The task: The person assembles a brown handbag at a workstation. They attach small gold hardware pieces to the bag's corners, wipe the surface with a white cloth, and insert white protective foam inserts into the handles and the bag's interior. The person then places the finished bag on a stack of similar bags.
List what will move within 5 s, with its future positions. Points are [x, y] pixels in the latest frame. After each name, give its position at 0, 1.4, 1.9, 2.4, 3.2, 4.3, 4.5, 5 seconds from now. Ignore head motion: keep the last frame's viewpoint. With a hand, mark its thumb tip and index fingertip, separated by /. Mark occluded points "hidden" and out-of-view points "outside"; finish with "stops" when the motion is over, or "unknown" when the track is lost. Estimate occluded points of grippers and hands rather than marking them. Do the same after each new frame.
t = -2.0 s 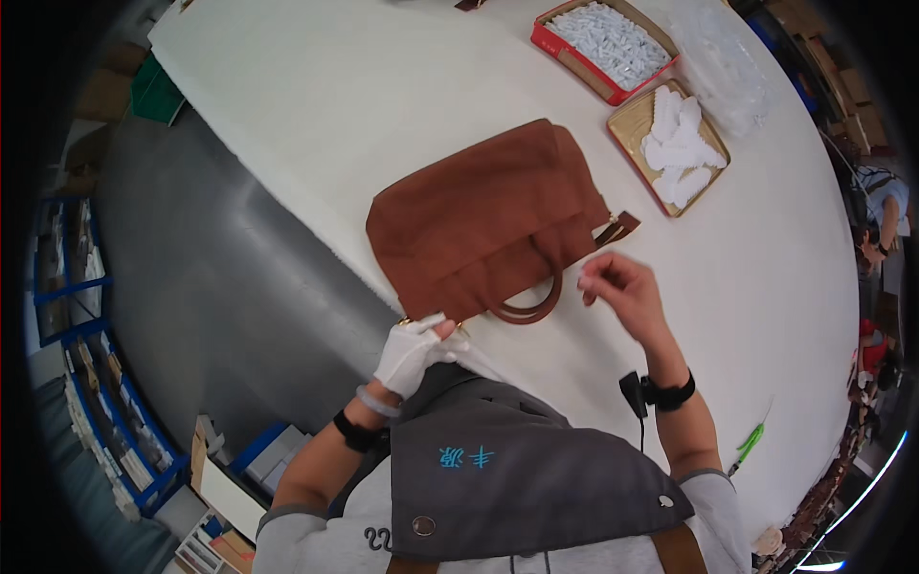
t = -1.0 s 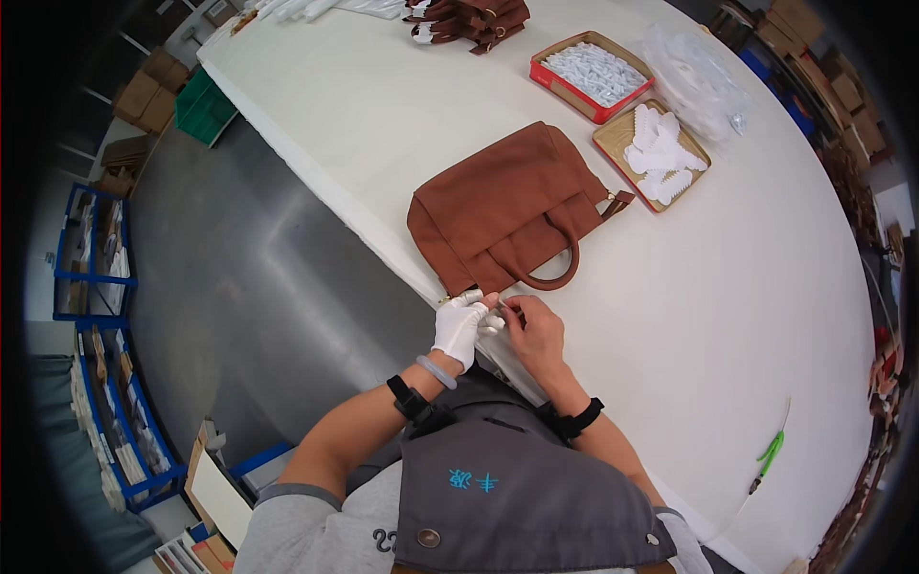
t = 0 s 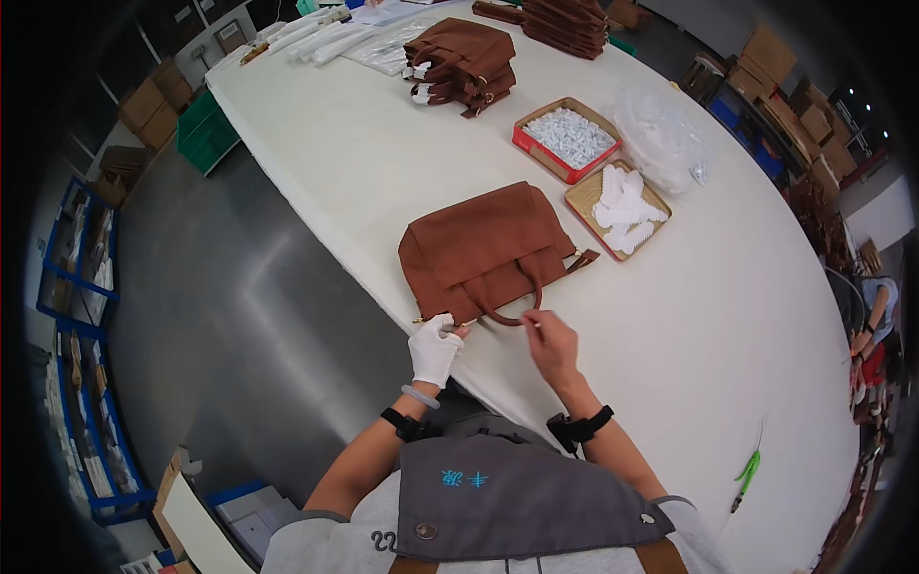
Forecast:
brown handbag: [485, 254] [483, 231] [480, 231] [478, 235] [461, 235] [468, 221] [477, 219] [490, 266]
left hand: [463, 333]/[452, 320] [430, 281]/[423, 269] [428, 289]/[424, 278] [426, 286]/[421, 273] [413, 282]/[406, 277] [408, 274]/[403, 253] [421, 277]/[422, 251] [439, 302]/[429, 303]
right hand: [527, 321]/[529, 310] [560, 271]/[566, 270] [553, 247]/[537, 271] [553, 267]/[560, 257] [529, 259]/[529, 270] [526, 270]/[529, 261] [539, 270]/[547, 260] [567, 314]/[578, 310]

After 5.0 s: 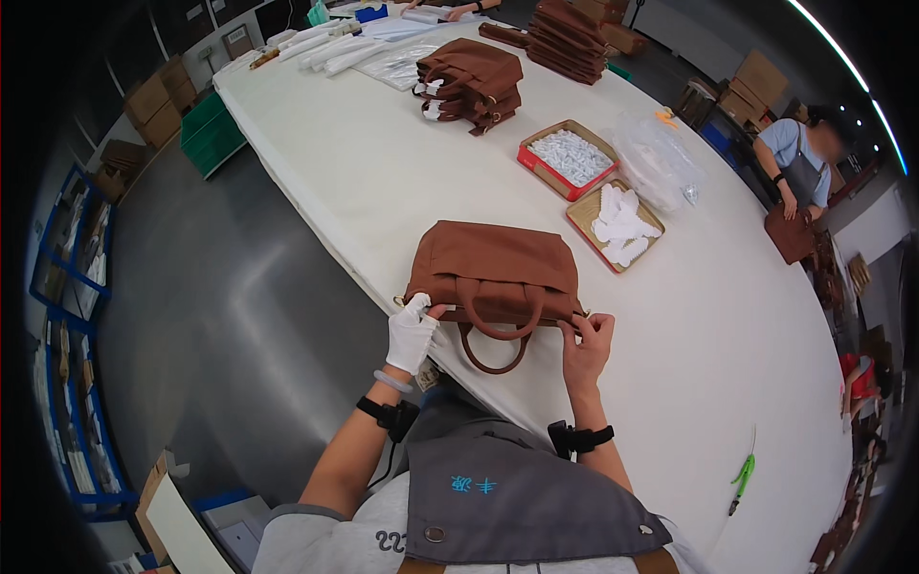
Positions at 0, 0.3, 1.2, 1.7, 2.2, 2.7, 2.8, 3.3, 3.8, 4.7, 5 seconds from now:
brown handbag: [494, 274] [501, 280] [518, 284] [519, 287] [518, 290] [515, 301] [512, 306] [514, 274] [517, 294] [540, 286] [539, 277]
left hand: [444, 308]/[434, 310] [449, 319]/[437, 321] [452, 320]/[445, 314] [458, 322]/[469, 312] [495, 350]/[513, 321] [449, 294]/[439, 297] [449, 294]/[443, 299] [457, 263]/[453, 224] [463, 274]/[456, 260] [537, 269]/[532, 270] [365, 272]/[368, 272]
right hand: [565, 321]/[575, 317] [566, 330]/[570, 329] [567, 336]/[579, 337] [568, 342]/[561, 326] [540, 355]/[554, 311] [581, 322]/[583, 334] [576, 332]/[576, 337] [582, 308]/[601, 287] [552, 288]/[569, 294] [555, 279]/[568, 286] [556, 269]/[565, 284]

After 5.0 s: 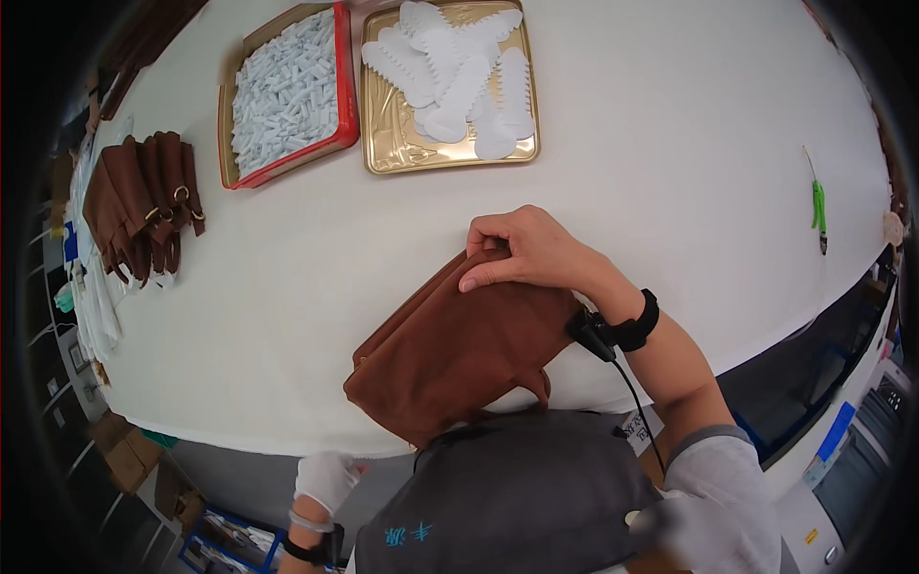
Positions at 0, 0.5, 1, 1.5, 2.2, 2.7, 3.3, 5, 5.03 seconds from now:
brown handbag: [459, 344] [462, 344] [464, 344] [455, 332] [469, 335] [477, 337] [480, 328] [469, 303] [470, 304]
left hand: [360, 479]/[360, 473] [422, 385]/[395, 327] [582, 464]/[597, 430] [561, 408]/[569, 338] [500, 394]/[495, 347] [595, 451]/[598, 417] [392, 320]/[376, 304] [357, 344]/[353, 331] [357, 343]/[355, 327]
right hand: [460, 289]/[486, 259] [536, 375]/[497, 342] [640, 242]/[633, 260] [567, 275]/[567, 293] [576, 281]/[555, 285] [658, 264]/[644, 249] [476, 241]/[519, 227] [536, 237]/[547, 238] [540, 235]/[551, 237]

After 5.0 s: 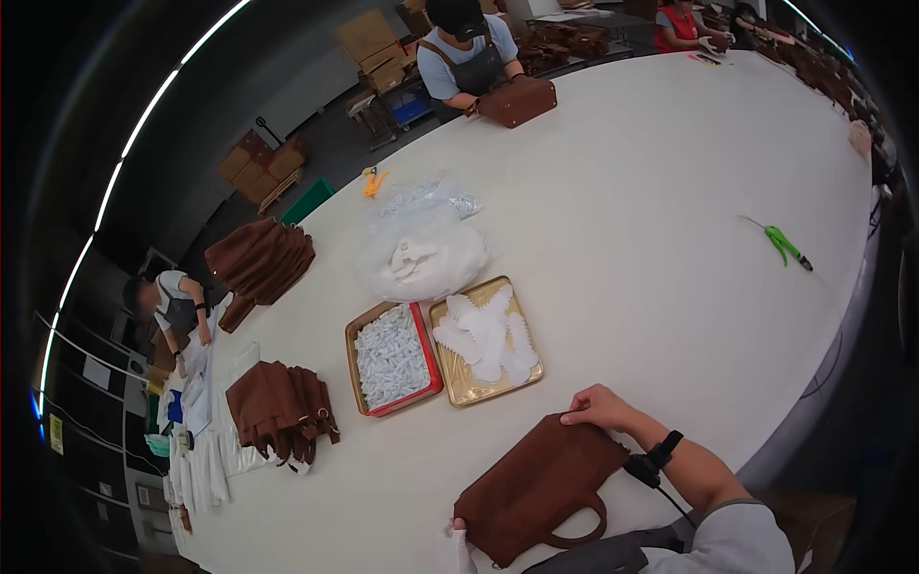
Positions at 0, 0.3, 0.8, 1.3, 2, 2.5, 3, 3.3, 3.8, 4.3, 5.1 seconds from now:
brown handbag: [537, 484] [534, 485] [499, 483] [239, 418] [266, 403] [274, 398] [277, 401] [286, 412] [280, 425] [256, 364] [267, 357]
stack of brown handbags with wrapped handles: [279, 410] [279, 410] [279, 410] [279, 410] [279, 410] [279, 410] [291, 442] [296, 453] [305, 424] [277, 401] [297, 378]
left hand: [455, 520]/[454, 516] [460, 516]/[469, 504] [425, 503]/[440, 497] [198, 414]/[211, 407] [243, 400]/[236, 382] [247, 397]/[244, 377] [242, 429]/[258, 421] [239, 434]/[255, 426] [233, 439]/[244, 429] [229, 395]/[242, 387] [275, 416]/[271, 409]
right hand: [563, 420]/[574, 420] [561, 421]/[570, 419] [535, 412]/[552, 409] [249, 359]/[264, 363] [276, 355]/[278, 340] [275, 382]/[273, 363] [286, 383]/[314, 362] [298, 406]/[322, 390] [290, 431]/[315, 399] [277, 342]/[294, 342] [524, 327]/[531, 325]

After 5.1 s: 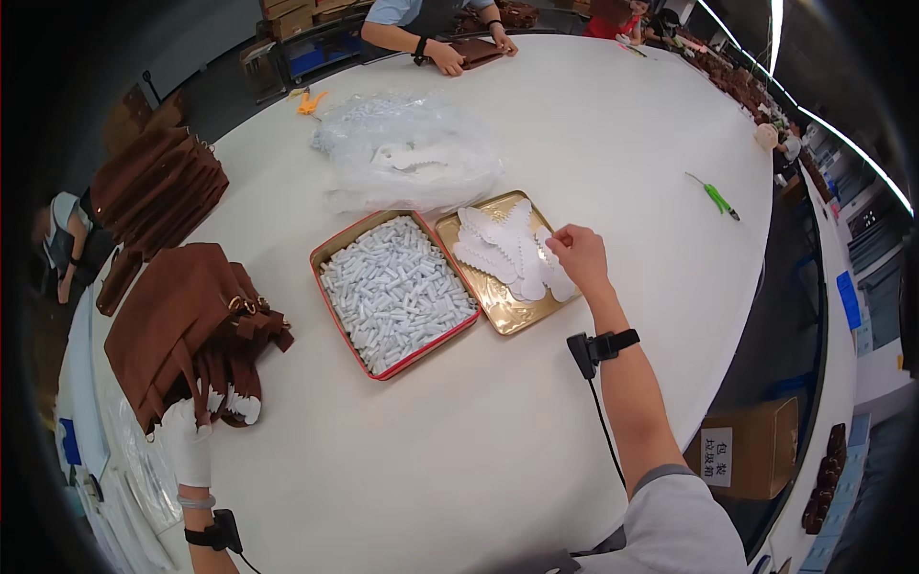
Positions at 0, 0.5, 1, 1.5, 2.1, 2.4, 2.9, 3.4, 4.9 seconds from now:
brown handbag: [179, 323] [177, 319] [171, 321] [170, 320] [155, 331] [153, 333] [149, 349] [148, 363] [154, 349]
white serrated foam piece: hidden hidden hidden [522, 240] [233, 405] [228, 406] [222, 418] [203, 403] [206, 405]
left hand: [204, 420]/[198, 410] [196, 437]/[193, 419] [201, 429]/[195, 413] [205, 418]/[199, 409] [201, 409]/[193, 390] [203, 411]/[198, 391] [216, 416]/[211, 404] [194, 401]/[189, 392] [202, 406]/[197, 394]
right hand: [552, 242]/[555, 241] [499, 257]/[508, 232] [477, 266]/[474, 236] [526, 219]/[534, 218] [253, 415]/[255, 408] [237, 419]/[242, 408] [236, 425]/[219, 418] [205, 395]/[204, 390] [205, 403]/[208, 397]

